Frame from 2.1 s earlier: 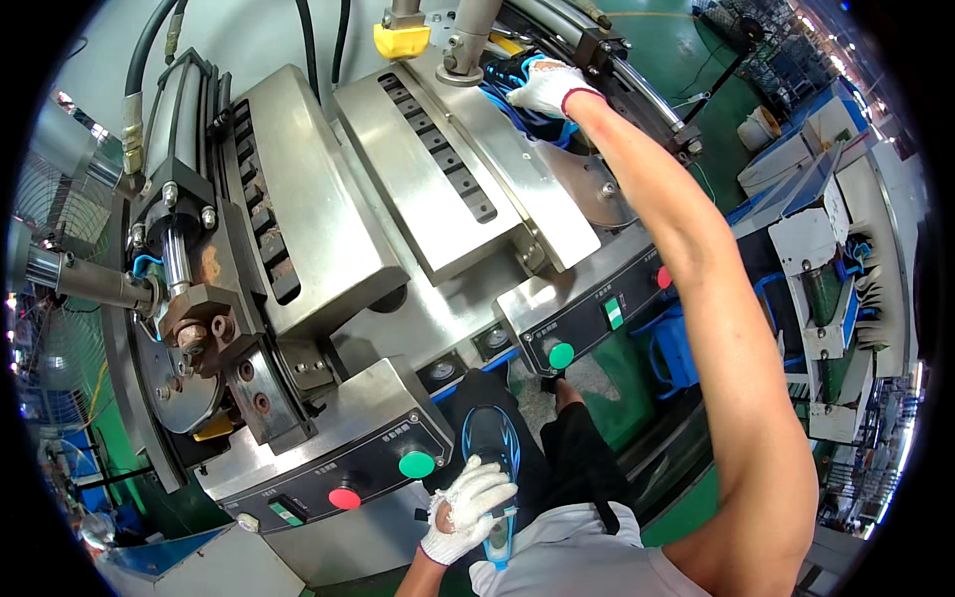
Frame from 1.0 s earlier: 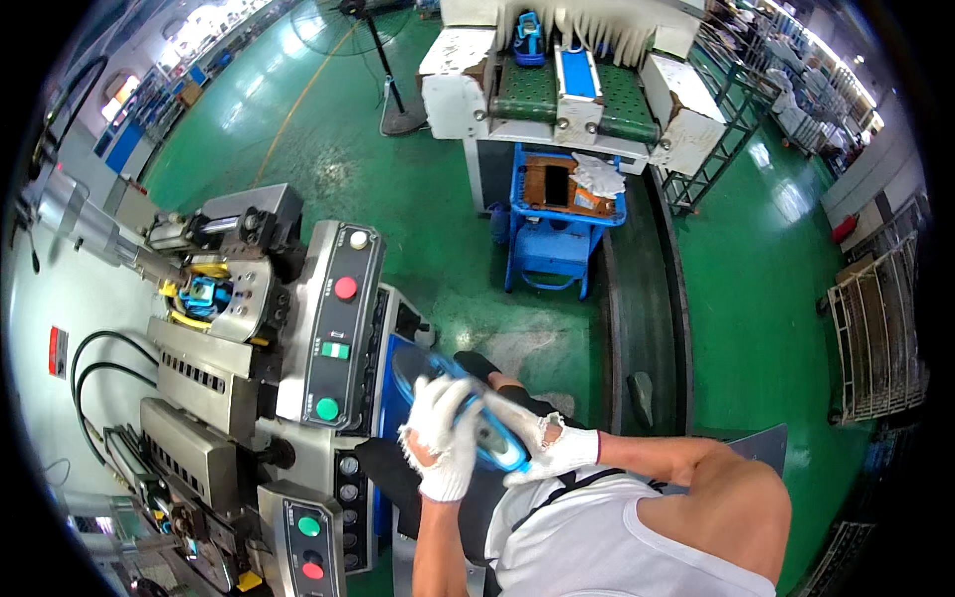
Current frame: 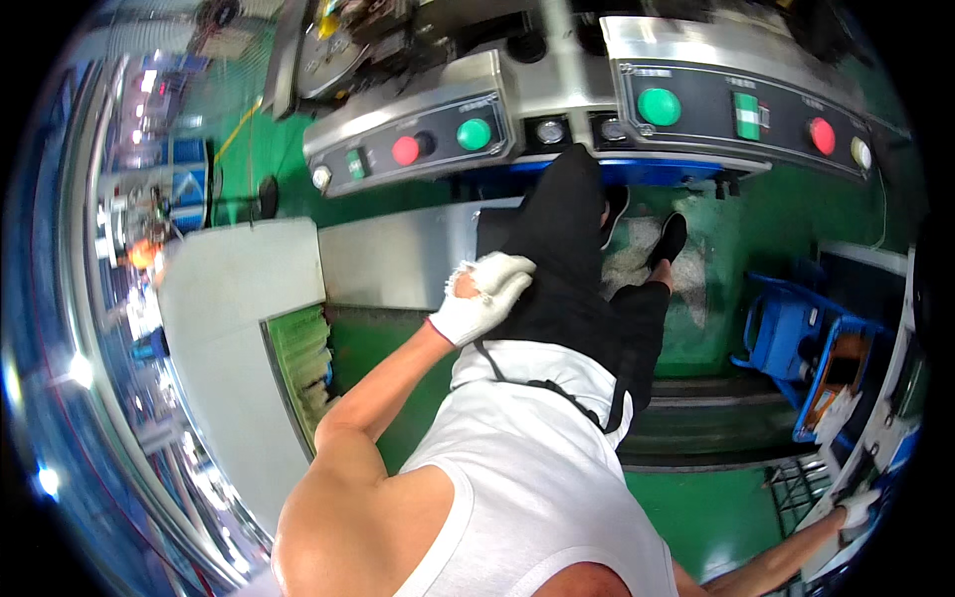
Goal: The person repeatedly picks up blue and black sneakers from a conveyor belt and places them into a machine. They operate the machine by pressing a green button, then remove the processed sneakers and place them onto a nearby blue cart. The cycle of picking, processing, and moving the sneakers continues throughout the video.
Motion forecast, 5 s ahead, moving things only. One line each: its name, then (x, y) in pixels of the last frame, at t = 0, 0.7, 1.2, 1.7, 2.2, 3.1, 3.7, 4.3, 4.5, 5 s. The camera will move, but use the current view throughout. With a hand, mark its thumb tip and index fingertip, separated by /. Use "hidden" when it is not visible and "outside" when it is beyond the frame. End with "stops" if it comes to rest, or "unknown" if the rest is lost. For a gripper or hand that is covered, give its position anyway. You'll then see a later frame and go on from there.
blue and black sneaker: outside outside outside outside outside outside (346, 238) (392, 261) stops
blue and black sneaker: hidden hidden (348, 372) (351, 344) (362, 278) (610, 247) (418, 1) outside outside outside
left hand: (524, 280)/(526, 269) (340, 354)/(330, 354) (336, 364)/(331, 366) (341, 360)/(336, 361) (395, 289)/(389, 276) outside (345, 263)/(323, 249) (404, 299)/(385, 281) (401, 286)/(383, 269) (397, 275)/(391, 256)

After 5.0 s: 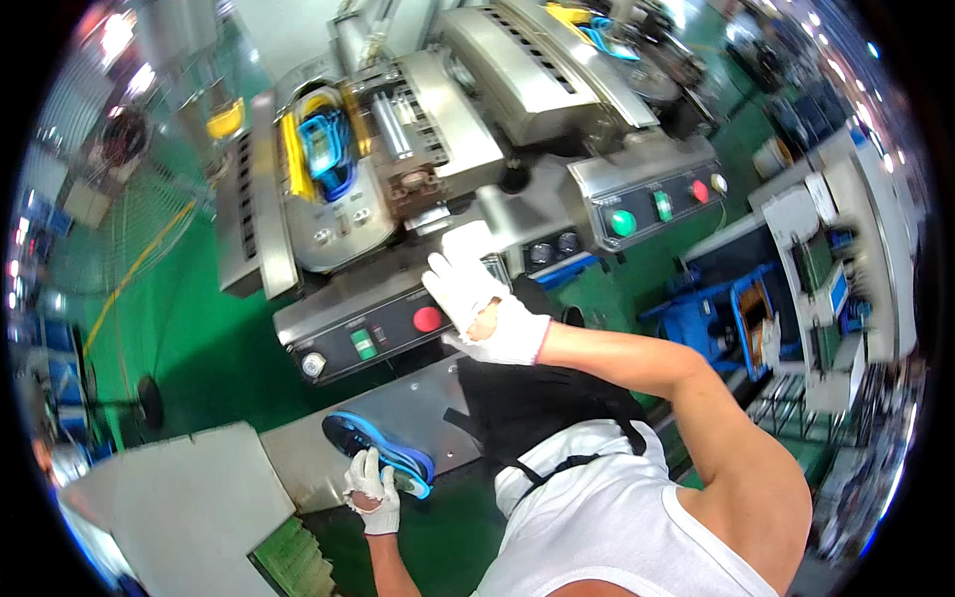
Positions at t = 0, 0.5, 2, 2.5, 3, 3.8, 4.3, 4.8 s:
blue and black sneaker: (604, 36) (604, 36) (604, 36) (604, 36) (604, 36) (604, 36) (604, 36) (532, 75)
blue and black sneaker: (379, 452) (536, 393) hidden hidden hidden (834, 238) stops
blue and black sneaker: outside outside outside outside outside (408, 534) (665, 342) (696, 279)
left hand: (386, 470)/(373, 454) (508, 375)/(508, 371) (415, 534)/(410, 536) outside outside (386, 539)/(382, 540) (653, 310)/(663, 257) (539, 51)/(518, 40)
right hand: (443, 323)/(429, 278) (552, 463)/(532, 381) (549, 345)/(543, 310) (457, 504)/(438, 490) (471, 488)/(443, 472) (457, 527)/(425, 495) (626, 378)/(622, 346) (664, 355)/(648, 331)

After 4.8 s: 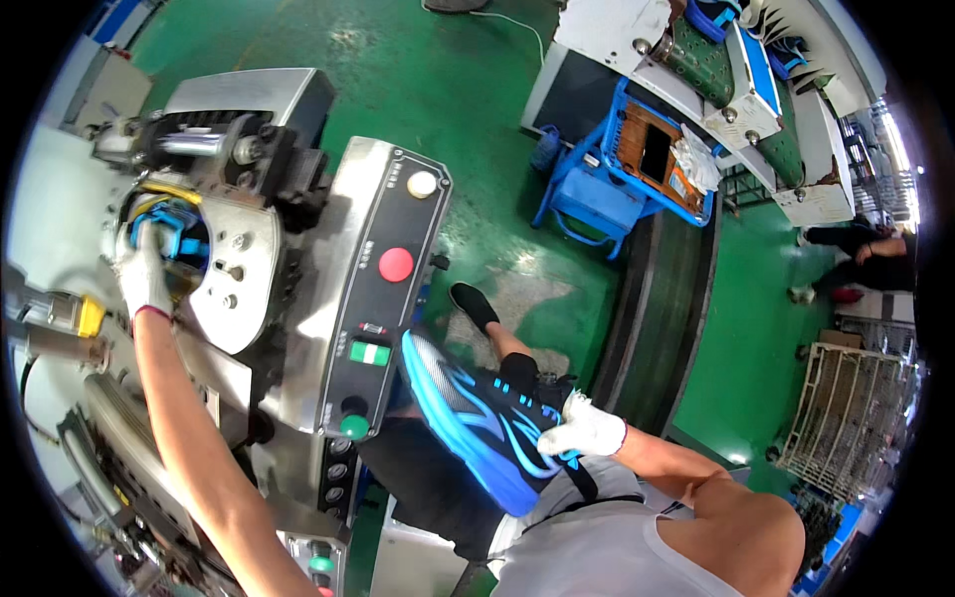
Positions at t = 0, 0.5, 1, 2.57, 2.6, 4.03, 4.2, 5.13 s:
blue and black sneaker: (172, 231) (124, 249) (435, 524) (458, 489) (469, 478) (817, 110) stops
blue and black sneaker: (485, 422) (517, 377) (168, 224) (115, 246) stops
left hand: (144, 220)/(131, 222) (66, 270)/(61, 252) (436, 547)/(438, 535) (466, 500)/(464, 492) (474, 494)/(473, 487) (495, 569)/(492, 571) (501, 582)/(495, 584) outside
right hand: (535, 451)/(513, 389) (561, 409)/(554, 376) (209, 208)/(246, 159) (510, 502)/(488, 436) (529, 509)/(513, 440) (513, 364)/(496, 329) (447, 538)/(410, 526) (513, 531)/(489, 523)

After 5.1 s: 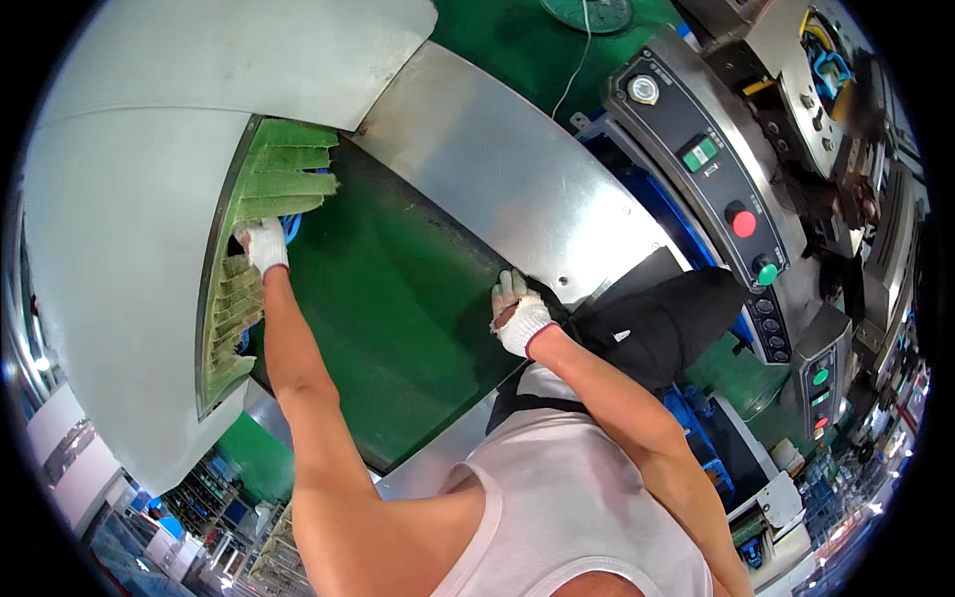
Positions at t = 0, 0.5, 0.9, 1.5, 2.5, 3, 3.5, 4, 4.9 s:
blue and black sneaker: (828, 69) (828, 69) (828, 69) (787, 45) (490, 180) (488, 176) (507, 196) (666, 301) (746, 543)
blue and black sneaker: (286, 227) (405, 287) (699, 336) (765, 396) (862, 98) (792, 59) (861, 86) stops
left hand: (262, 215)/(255, 219) (368, 283)/(356, 276) (694, 297)/(721, 265) (803, 55)/(785, 5) (482, 207)/(465, 174) (481, 230)/(465, 190) (490, 216)/(481, 172) (665, 262)/(661, 243) (684, 433)/(706, 433)
right hand: (491, 321)/(500, 287) (502, 343)/(507, 276) (627, 329)/(638, 277) (729, 445)/(742, 391) (881, 112)/(872, 104) (797, 48)/(801, 53) (747, 232)/(788, 185) (640, 365)/(692, 294) (757, 532)/(736, 545)

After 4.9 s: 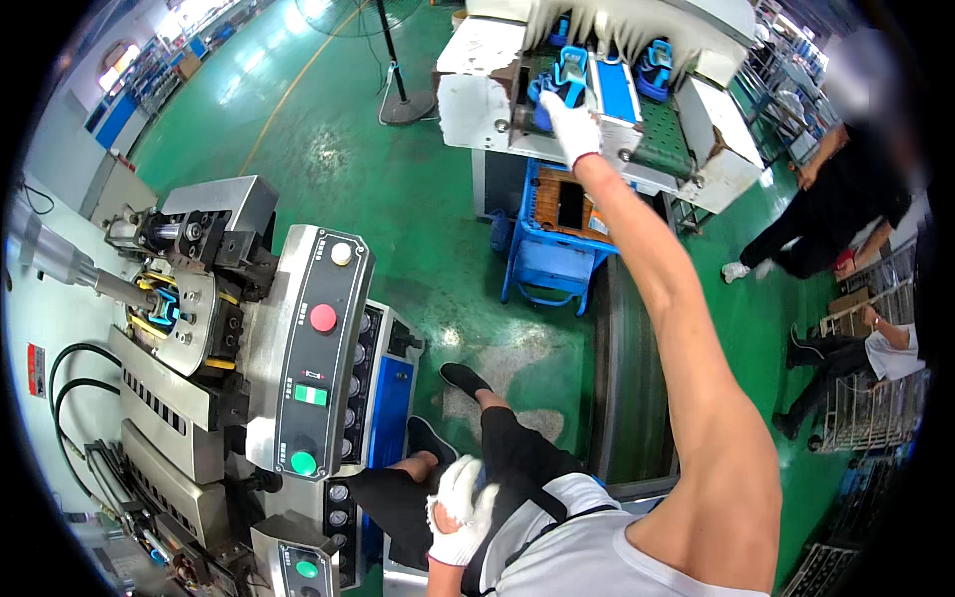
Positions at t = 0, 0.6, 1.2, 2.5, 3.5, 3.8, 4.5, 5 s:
blue and black sneaker: (561, 87) hidden hidden (544, 46) stops
left hand: (489, 490)/(473, 466) (434, 540)/(416, 534) outside outside outside outside outside outside
right hand: (534, 97)/(577, 91) (505, 161)/(513, 151) outside (529, 574)/(509, 577) outside outside/(426, 592) outside/(428, 587) outside

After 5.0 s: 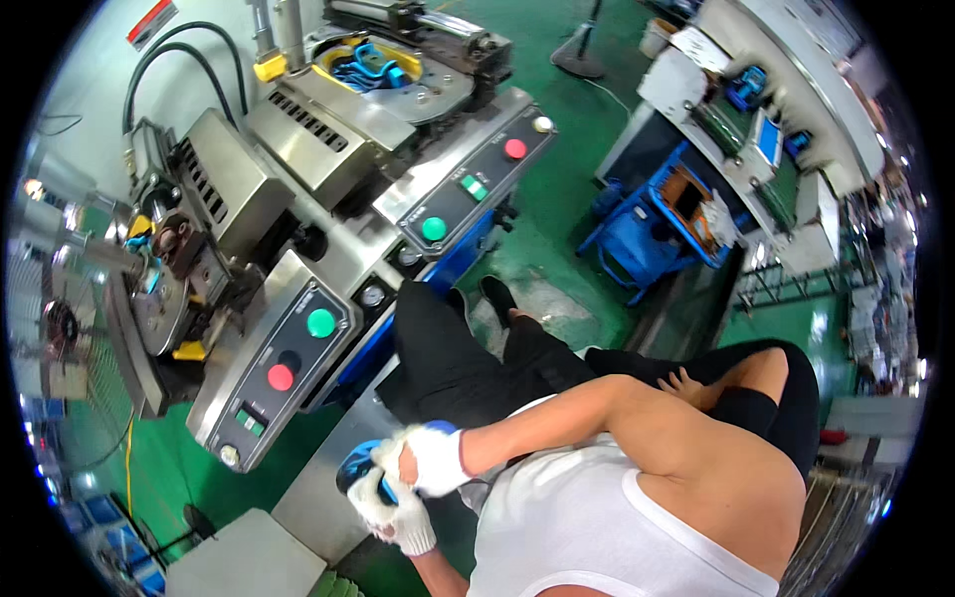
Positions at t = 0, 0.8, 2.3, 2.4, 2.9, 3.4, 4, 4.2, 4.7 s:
blue and black sneaker: (380, 466) (405, 410) (403, 399) (401, 400) (397, 408) (399, 406) (499, 274) (540, 248) (534, 301)
left hand: (391, 474)/(378, 471) (417, 405)/(407, 401) (434, 396)/(415, 387) (434, 397)/(414, 388) (435, 403)/(409, 392) (433, 398)/(418, 386) (405, 127)/(384, 95) (372, 65)/(352, 44) (365, 40)/(350, 30)
right hand: (413, 483)/(394, 466) (445, 433)/(433, 405) (446, 426)/(435, 392) (446, 428)/(434, 393) (443, 437)/(430, 398) (443, 437)/(434, 404) (538, 328)/(511, 296) (566, 322)/(543, 282) (567, 356)/(548, 329)

